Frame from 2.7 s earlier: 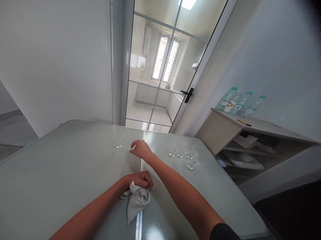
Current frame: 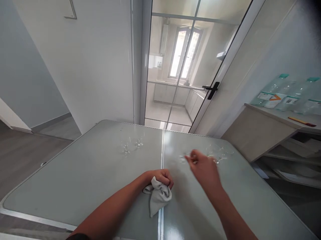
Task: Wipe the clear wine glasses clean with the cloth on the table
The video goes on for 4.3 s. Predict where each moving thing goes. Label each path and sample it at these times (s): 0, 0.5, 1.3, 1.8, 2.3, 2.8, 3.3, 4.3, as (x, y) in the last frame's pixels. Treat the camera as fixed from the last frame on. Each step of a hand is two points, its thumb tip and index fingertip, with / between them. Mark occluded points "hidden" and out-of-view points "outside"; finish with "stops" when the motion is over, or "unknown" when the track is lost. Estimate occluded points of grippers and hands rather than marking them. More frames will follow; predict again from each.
clear wine glass: (187, 157) (139, 150) stops
clear wine glass: (221, 156) (221, 156) (217, 151) (178, 144) (148, 144) stops
clear wine glass: (209, 153) (209, 153) (209, 153) (209, 153) (209, 153) (209, 153) (209, 153) (148, 155)
right hand: (189, 157)/(191, 160) (140, 148)/(142, 149) (207, 147)/(213, 145) (180, 142)/(182, 145) (150, 140)/(152, 142) (161, 143)/(164, 133) (225, 147)/(234, 147) (150, 150)/(155, 155)

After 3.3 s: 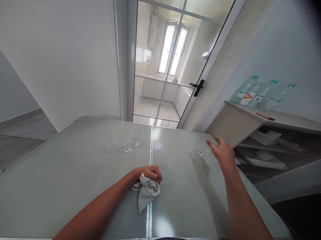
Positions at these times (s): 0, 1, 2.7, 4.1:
white cloth: (146, 191) (147, 191) (154, 182) (169, 177)
clear wine glass: (203, 151) (138, 152) stops
left hand: (159, 183)/(154, 185) (158, 183)/(155, 186) (162, 167)/(162, 170) (162, 161)/(163, 163)
right hand: (208, 141)/(215, 139) (138, 148)/(143, 152) (168, 157)/(181, 171) (175, 154)/(171, 164)

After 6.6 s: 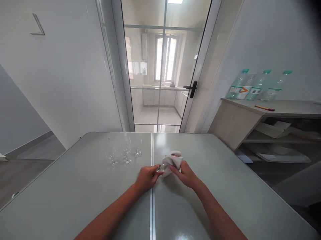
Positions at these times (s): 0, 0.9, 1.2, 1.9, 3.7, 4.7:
white cloth: (172, 162) (172, 162) (172, 162) (172, 164) (167, 153) (156, 163)
clear wine glass: (165, 166) (166, 167) (166, 168) (166, 169) (159, 166) (156, 173)
left hand: (161, 172)/(162, 169) (161, 172)/(161, 171) (162, 173)/(162, 173) (163, 174)/(162, 174) (159, 165)/(157, 172) (159, 172)/(159, 170)
right hand: (170, 166)/(171, 168) (173, 160)/(167, 160) (170, 163)/(164, 159) (169, 163)/(163, 166) (160, 173)/(156, 163) (157, 177)/(152, 173)

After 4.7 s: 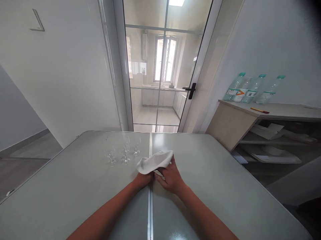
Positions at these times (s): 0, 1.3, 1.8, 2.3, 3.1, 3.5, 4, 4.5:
white cloth: (155, 162) (159, 172) (159, 177) (158, 182) (158, 185) (161, 174) (167, 191) (164, 187)
clear wine glass: (154, 172) (154, 162) (154, 163) (153, 163) (154, 164) (151, 160) (154, 167) (157, 168)
left hand: (157, 171)/(158, 169) (155, 163)/(154, 153) (153, 162)/(155, 153) (154, 167)/(157, 156) (152, 170)/(154, 156) (152, 166)/(151, 153) (153, 175)/(155, 159) (159, 178)/(157, 161)
right hand: (156, 176)/(151, 172) (158, 166)/(154, 165) unknown

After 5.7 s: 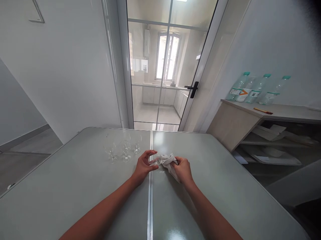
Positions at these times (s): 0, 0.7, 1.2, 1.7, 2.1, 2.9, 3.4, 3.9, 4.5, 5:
white cloth: (169, 164) (181, 185) (178, 183) (186, 175) (196, 187) (155, 156) (165, 166) (155, 169) (165, 161) (168, 156)
clear wine glass: (136, 145) (136, 145) (136, 145) (136, 145) (136, 145) (142, 145) (155, 155) (152, 155) (148, 154) (158, 159)
clear wine glass: (155, 161) (157, 163) (170, 158) (184, 152) (184, 148) stops
left hand: (159, 167)/(154, 154) (159, 166)/(155, 151) (157, 161)/(154, 150) (158, 161)/(150, 168) (158, 161)/(149, 168) (150, 155)/(150, 157) (159, 164)/(158, 159) unknown
right hand: (170, 161)/(169, 165) (163, 168)/(164, 161) (170, 161)/(170, 163) (182, 156)/(182, 156) (183, 165)/(184, 166) (147, 139)/(147, 140) (169, 148)/(163, 144) (165, 153)/(157, 163) (171, 153)/(175, 160) (175, 151)/(173, 156)

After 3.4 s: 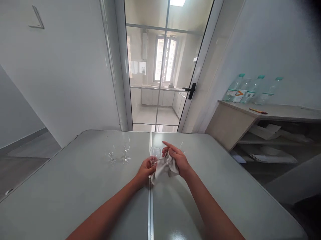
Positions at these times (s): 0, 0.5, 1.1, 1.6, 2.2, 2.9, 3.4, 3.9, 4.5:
white cloth: (165, 167) (155, 170) (164, 162) (168, 157) (170, 161) (168, 160) stops
clear wine glass: (155, 157) (152, 156) (148, 155) (158, 160) (162, 163) stops
right hand: (168, 149)/(163, 145) (165, 154)/(157, 164) (170, 154)/(175, 161) (174, 152)/(173, 157) (176, 150)/(174, 149) (175, 160)/(175, 158) (171, 164)/(164, 156) (170, 158)/(163, 154) (169, 158)/(164, 155)

